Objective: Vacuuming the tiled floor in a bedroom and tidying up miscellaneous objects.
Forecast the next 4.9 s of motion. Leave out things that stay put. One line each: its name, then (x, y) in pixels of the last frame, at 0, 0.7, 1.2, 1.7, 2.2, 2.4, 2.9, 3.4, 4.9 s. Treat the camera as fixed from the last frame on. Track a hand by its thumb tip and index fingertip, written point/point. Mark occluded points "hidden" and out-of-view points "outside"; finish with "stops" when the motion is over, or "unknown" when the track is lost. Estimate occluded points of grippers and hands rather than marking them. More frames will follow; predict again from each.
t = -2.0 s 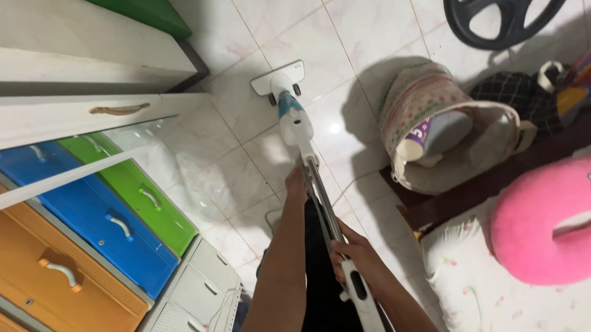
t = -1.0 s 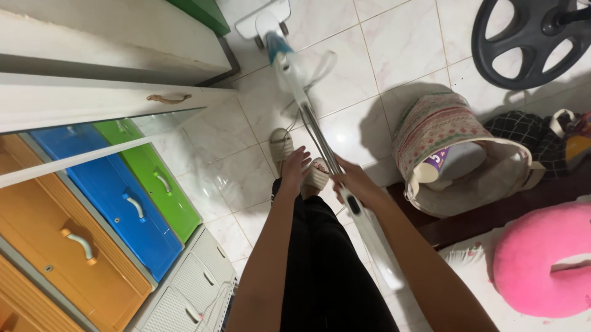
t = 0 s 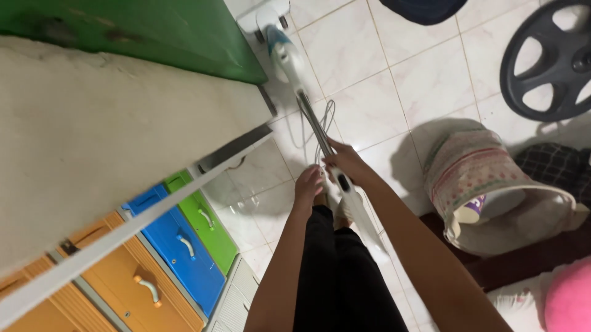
white stick vacuum cleaner: (305, 103) (303, 47) outside (353, 29) outside outside outside outside outside
left hand: (316, 170)/(318, 166) (302, 161)/(305, 159) (333, 107)/(332, 106) (367, 65)/(363, 75) outside outside outside outside outside
right hand: (325, 160)/(327, 137) (354, 128)/(351, 102) (339, 61)/(332, 61) (395, 103)/(385, 98) outside outside outside (367, 23)/(360, 20) (571, 69)/(536, 64)

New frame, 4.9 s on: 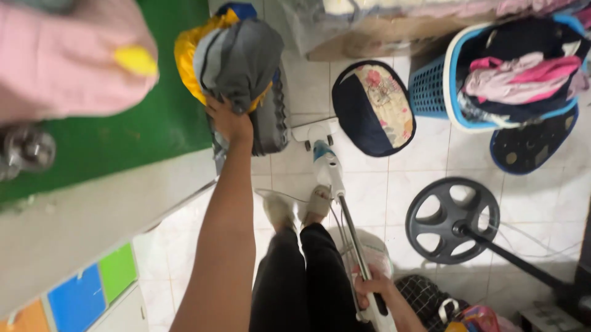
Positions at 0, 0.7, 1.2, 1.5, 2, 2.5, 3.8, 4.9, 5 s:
white stick vacuum cleaner: (343, 201) (314, 204) (280, 182) (265, 149) (284, 118) (277, 60) outside outside outside
grey and yellow backpack: (231, 61) (239, 174) (244, 170) (237, 168) (221, 186) (223, 189) (199, 198) stops
black ribbed suitcase: (266, 120) (253, 245) (243, 240) (238, 233) (247, 230) (258, 164) hidden (225, 103) (225, 103)
left hand: (235, 97)/(219, 87) (234, 219)/(221, 210) (231, 215)/(214, 203) (227, 218)/(209, 200) (221, 221)/(192, 215) (241, 198)/(191, 197) (234, 150)/(206, 148) (271, 20)/(274, 26) (270, 17)/(275, 28)
right hand: (360, 286)/(353, 267) (330, 242)/(333, 242) (312, 227)/(297, 209) (284, 188)/(285, 192) (300, 169)/(298, 168) (287, 100)/(284, 98) (228, 34)/(226, 37) (258, 8)/(258, 13) outside/(260, 5)

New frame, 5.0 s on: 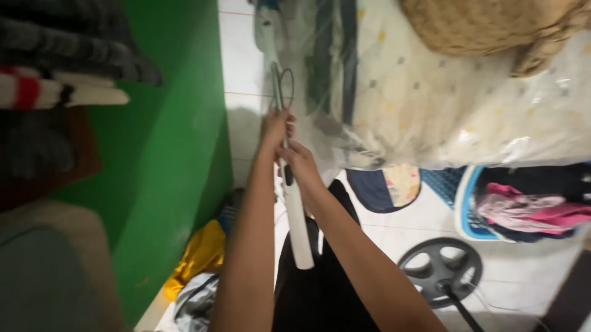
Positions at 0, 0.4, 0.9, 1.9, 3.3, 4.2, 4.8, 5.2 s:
white stick vacuum cleaner: (277, 83) (276, 112) (297, 237) outside outside outside outside (369, 325)
grey and yellow backpack: (198, 277) (198, 277) (198, 277) (228, 250) (267, 196) (267, 196) (264, 190) (250, 135)
black ribbed suitcase: (233, 207) (233, 207) (233, 207) (264, 259) (289, 167) (289, 167) (287, 162) (278, 161)
left hand: (287, 114)/(290, 121) (277, 139)/(281, 136) (256, 264)/(255, 253) (261, 295)/(210, 289) (309, 285)/(310, 270) (352, 223)/(351, 217) (254, 195)/(238, 181) (262, 176)/(258, 167)
right hand: (279, 153)/(277, 152) (274, 180)/(270, 173) (297, 290)/(294, 282) outside outside unknown

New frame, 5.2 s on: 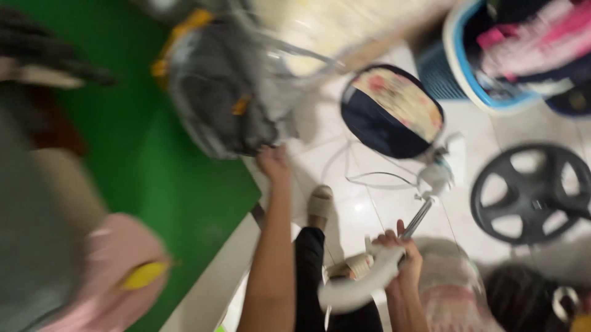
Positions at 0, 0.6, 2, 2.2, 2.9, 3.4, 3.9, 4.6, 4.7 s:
white stick vacuum cleaner: (420, 214) (366, 160) (445, 185) (445, 181) (441, 224) (431, 278) (384, 294) (390, 289) (394, 285)
grey and yellow backpack: (217, 88) (183, 59) hidden hidden hidden hidden hidden hidden hidden
black ribbed suitcase: (272, 124) (243, 77) hidden hidden (190, 66) stops
navy and floral oval mat: (392, 112) (392, 112) (392, 112) (378, 122) (421, 125) (424, 134) (444, 146) (396, 160) (395, 175)
left hand: (266, 146)/(262, 143) (253, 94)/(248, 98) (347, 132)/(342, 127) (346, 123)/(334, 125) (409, 113)/(403, 115) (383, 127)/(378, 125) (391, 140)/(386, 133) (349, 157)/(346, 159) (345, 163)/(340, 161)
right hand: (395, 241)/(396, 220) (333, 148)/(334, 148) (401, 238)/(400, 226) (395, 229)/(396, 222) (401, 297)/(399, 288) outside outside outside outside

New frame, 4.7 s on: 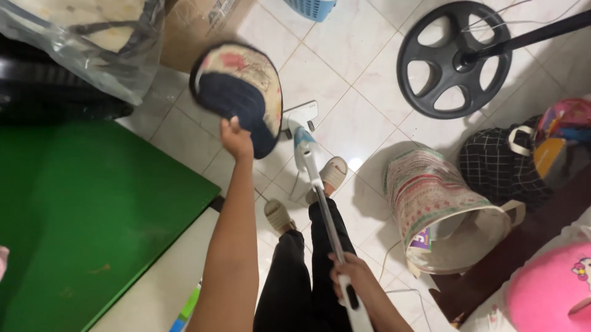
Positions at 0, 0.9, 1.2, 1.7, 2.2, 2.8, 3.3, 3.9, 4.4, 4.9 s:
white stick vacuum cleaner: (321, 197) (301, 149) (294, 215) (257, 182) (286, 109) (325, 22) (352, 115) (292, 137) (303, 203) (363, 266)
navy and floral oval mat: (237, 94) (236, 152) (219, 178) (211, 191) (216, 191) (244, 180) (270, 153) (244, 199) stops
left hand: (232, 116)/(230, 117) (201, 165)/(204, 170) (202, 184)/(208, 187) (202, 204)/(205, 204) (204, 208)/(207, 208) (239, 181)/(239, 181) (240, 188)/(245, 188) (237, 210)/(237, 211) (233, 216)/(235, 215) (245, 212)/(243, 211)
right hand: (336, 264)/(328, 257) (311, 206)/(309, 203) (315, 282)/(315, 276) (271, 246)/(269, 242) (314, 137)/(307, 141) (386, 29)/(379, 31) (425, 155)/(417, 148) (351, 182)/(340, 166) (346, 262)/(345, 243) outside

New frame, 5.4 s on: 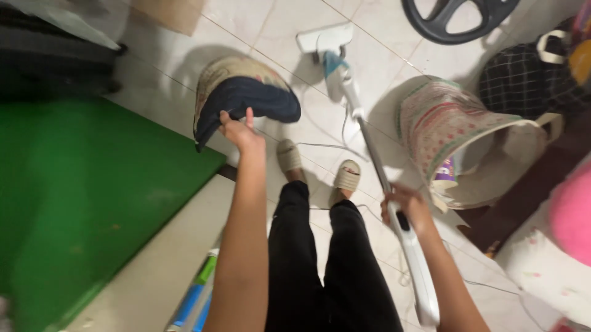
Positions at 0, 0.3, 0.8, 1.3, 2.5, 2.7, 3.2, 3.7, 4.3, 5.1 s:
white stick vacuum cleaner: (363, 129) (356, 92) (345, 49) (327, 120) (382, 188) (377, 200) (422, 173) (396, 182) (366, 207) (403, 199)
navy and floral oval mat: (245, 95) (226, 64) (261, 78) stops
patterned fabric basket: (466, 146) (466, 146) (466, 146) (466, 146) (466, 146) (466, 146) (466, 146) (495, 127) (473, 84) (418, 62)
left hand: (222, 112)/(223, 113) (183, 97)/(191, 90) (231, 146)/(225, 146) (292, 143)/(297, 144) (373, 187)/(364, 191) (366, 195)/(353, 193) (407, 160)/(388, 160) (465, 112)/(468, 102) (425, 57)/(427, 34) (354, 65)/(355, 54)
right hand: (389, 195)/(387, 186) (371, 155)/(369, 147) (343, 104)/(342, 102) (309, 187)/(306, 184) (392, 251)/(382, 236) (380, 270)/(380, 247) (389, 237)/(381, 226) (369, 245)/(370, 223) (323, 240)/(314, 228) (360, 231)/(362, 222)

